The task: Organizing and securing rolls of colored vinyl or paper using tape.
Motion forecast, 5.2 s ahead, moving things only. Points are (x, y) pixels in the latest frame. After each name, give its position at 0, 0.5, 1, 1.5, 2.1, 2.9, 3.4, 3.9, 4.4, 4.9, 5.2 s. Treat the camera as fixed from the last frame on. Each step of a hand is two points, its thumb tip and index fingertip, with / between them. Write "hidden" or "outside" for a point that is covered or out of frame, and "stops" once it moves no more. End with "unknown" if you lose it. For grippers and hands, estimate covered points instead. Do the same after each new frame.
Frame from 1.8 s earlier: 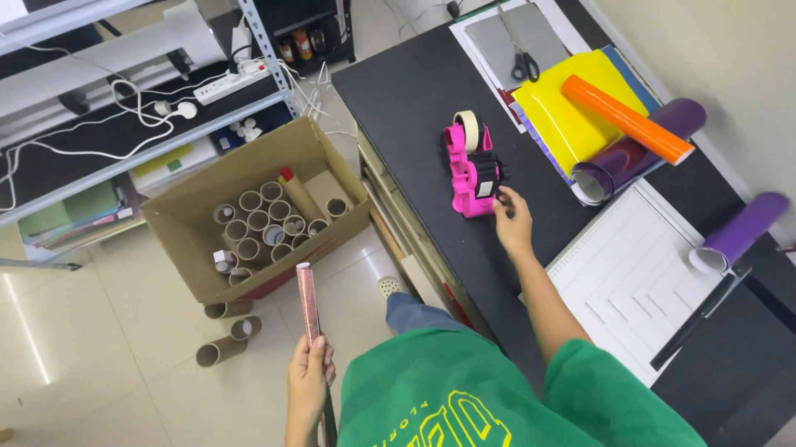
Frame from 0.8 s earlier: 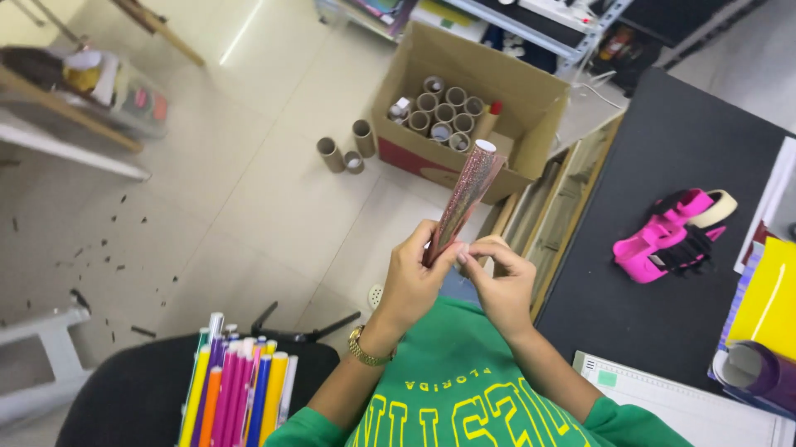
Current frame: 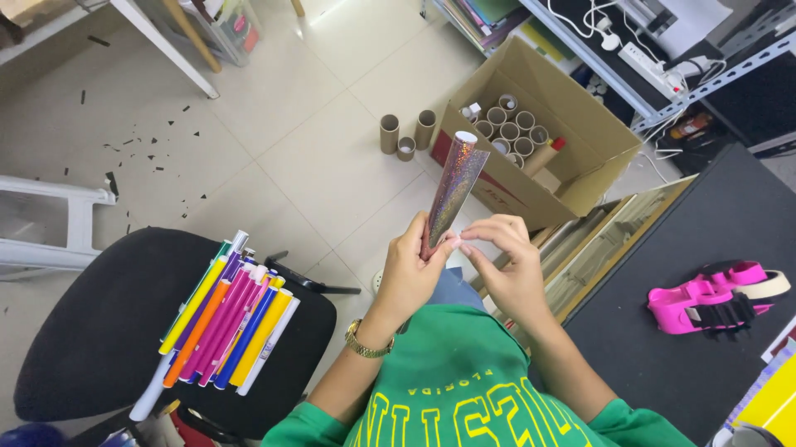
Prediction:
pink holographic vinyl roll: (437, 231) (387, 229) (445, 246) (449, 261) (447, 251) (444, 242) (448, 237) (443, 247) (447, 268) (387, 223) (333, 208)
strip of masking tape: hidden (471, 274) (503, 104) (502, 119) (472, 221) (465, 224) (471, 215) (449, 229) (450, 252) (384, 200) (290, 177)
strip of masking tape: hidden (416, 230) (471, 266) (477, 284) (474, 269) hidden hidden (475, 268) (486, 318) (451, 242) (424, 223)
left hand: (456, 243)/(444, 236) (413, 209)/(399, 207) (476, 249)/(462, 241) (448, 242)/(467, 248) (451, 235)/(462, 231) (453, 232)/(457, 235) (456, 234)/(455, 232) (451, 244)/(457, 256) (446, 265)/(465, 278) (389, 217)/(400, 213) (303, 192)/(328, 190)
right hand: (459, 246)/(461, 237) (469, 283)/(466, 275) (445, 201)/(514, 116) (448, 216)/(518, 131) (480, 224)/(488, 210) (461, 224)/(480, 222) (452, 220)/(477, 213) (453, 217)/(463, 217) (434, 228)/(437, 211) (450, 249)/(453, 246) (408, 292)/(419, 219)

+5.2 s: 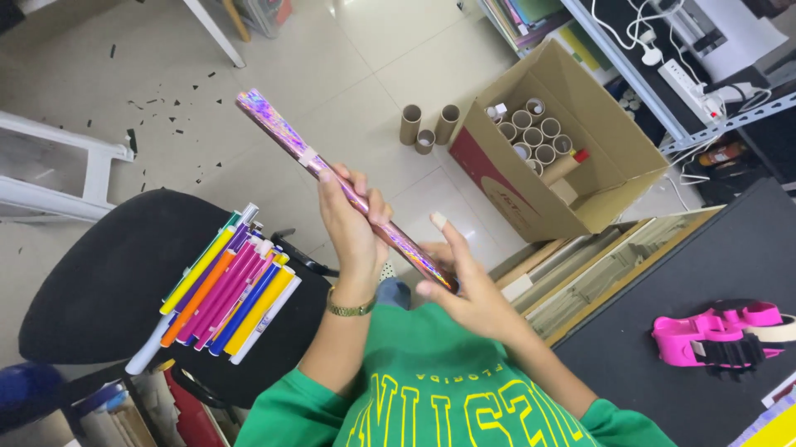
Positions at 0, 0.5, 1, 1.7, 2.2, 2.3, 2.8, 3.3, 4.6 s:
pink holographic vinyl roll: (348, 192) (348, 146) (426, 152) (450, 158) (457, 153) (449, 152) (443, 155) (399, 188) (372, 179)
strip of masking tape: (308, 156) (306, 92) hidden hidden hidden hidden hidden (389, 149) (358, 141)
strip of masking tape: (438, 220) (505, 192) (471, 249) (466, 266) (463, 262) (460, 259) (450, 255) (441, 278) (414, 277)
left hand: (320, 173)/(345, 174) (374, 199)/(397, 182) (447, 247)/(440, 202) (468, 281)/(446, 203) (448, 255)/(450, 207) (439, 242)/(462, 230) (436, 229)/(440, 203) (421, 207)/(426, 213) (392, 195)/(407, 219)
right hand: (413, 287)/(434, 214) (463, 239)/(502, 187) (477, 247)/(470, 257) (456, 269)/(468, 275) (450, 265)/(462, 270) (447, 264)/(460, 268) (453, 259)/(461, 261) (435, 285)/(451, 282) (450, 254)/(414, 266)

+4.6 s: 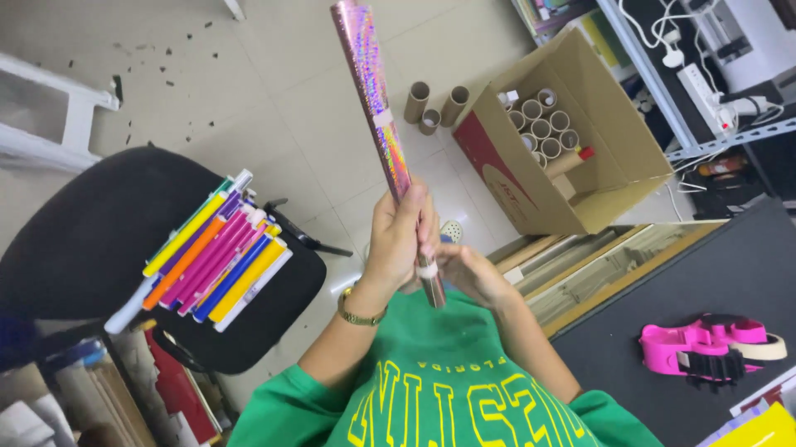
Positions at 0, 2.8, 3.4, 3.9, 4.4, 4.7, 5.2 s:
orange vinyl roll: hidden outside outside (737, 231) (544, 219) (441, 242) (420, 269)
left hand: (413, 181)/(426, 208) (528, 228)/(532, 214) (511, 208)/(514, 202) (736, 256)/(747, 226) (515, 228)/(509, 201) (416, 264)/(396, 235) (398, 310)/(373, 284)

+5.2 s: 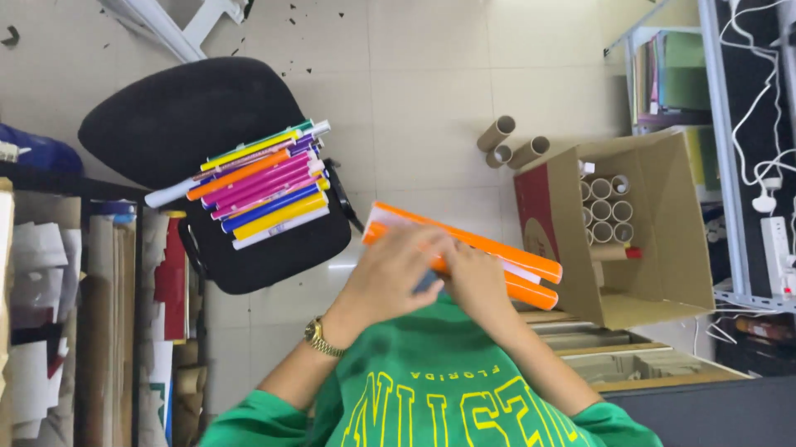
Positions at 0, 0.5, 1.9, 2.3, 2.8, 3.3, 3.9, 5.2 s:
orange vinyl roll: (463, 255) (442, 259) (428, 275) stops
left hand: (432, 276)/(424, 242) (409, 279)/(414, 267) (403, 291)/(402, 294) (415, 272)/(417, 285) (409, 267)/(413, 283) (416, 267)/(416, 281) (422, 269)/(423, 277) (423, 263)/(424, 266)
right hand: (448, 268)/(445, 247) (440, 290)/(440, 267) (448, 304)/(454, 291) (447, 296)/(453, 288) (449, 292)/(453, 282) (451, 285)/(450, 277) (449, 283)/(448, 273) (443, 268)/(443, 260)

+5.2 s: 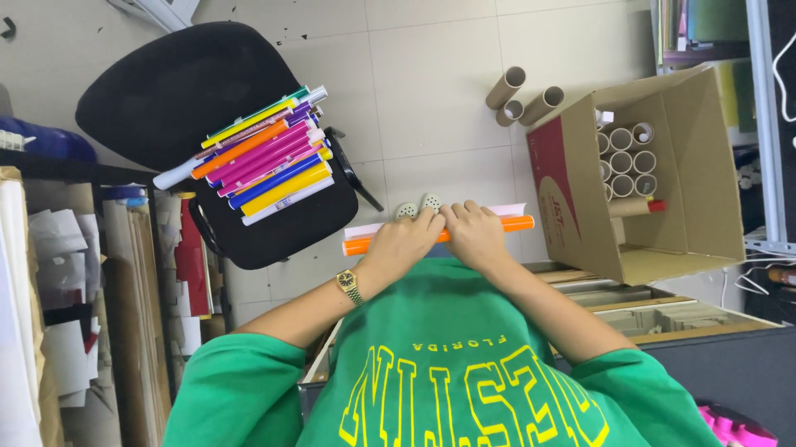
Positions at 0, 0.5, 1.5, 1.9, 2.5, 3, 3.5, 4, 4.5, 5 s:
orange vinyl roll: (439, 232) (441, 222) (496, 209) (593, 225) (607, 260) (631, 269) (674, 246) (700, 261) (735, 264) outside
strip of masking tape: hidden hidden hidden hidden hidden hidden hidden (671, 433) (714, 424) (770, 302)
left hand: (427, 222)/(429, 225) (428, 217)/(425, 222) (475, 220)/(468, 215) (594, 231)/(587, 220) (607, 268)/(612, 265) (684, 294)/(665, 306) (713, 253)/(694, 271) (735, 270)/(716, 282) (759, 274)/(757, 282) outside
right hand: (451, 228)/(450, 220) (455, 214)/(454, 210) (518, 210)/(517, 213) (599, 239)/(602, 237) (629, 293)/(624, 291) (660, 306)/(667, 305) outside outside (743, 430)/(748, 433) outside

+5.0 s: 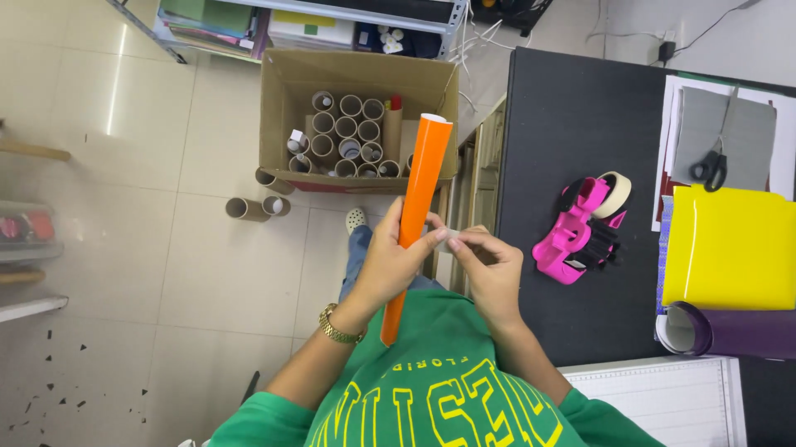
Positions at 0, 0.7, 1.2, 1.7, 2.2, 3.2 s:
orange vinyl roll: (412, 230) (393, 229) (393, 233) (404, 227) (411, 225) (441, 274)
strip of masking tape: (450, 235) (439, 245) (449, 214) (429, 211) (433, 208) (446, 272)
strip of masking tape: hidden (426, 242) (424, 245) hidden hidden (460, 322)
left hand: (447, 234)/(432, 215) (423, 226)/(405, 200) (424, 233)/(410, 212) (427, 228)/(412, 220) (433, 230)/(420, 222) (466, 307)/(464, 282)
right hand: (446, 241)/(448, 239) (441, 250)/(443, 251) (450, 217)/(460, 213) (423, 212)/(442, 212) (410, 217)/(441, 206) (407, 218)/(419, 196)

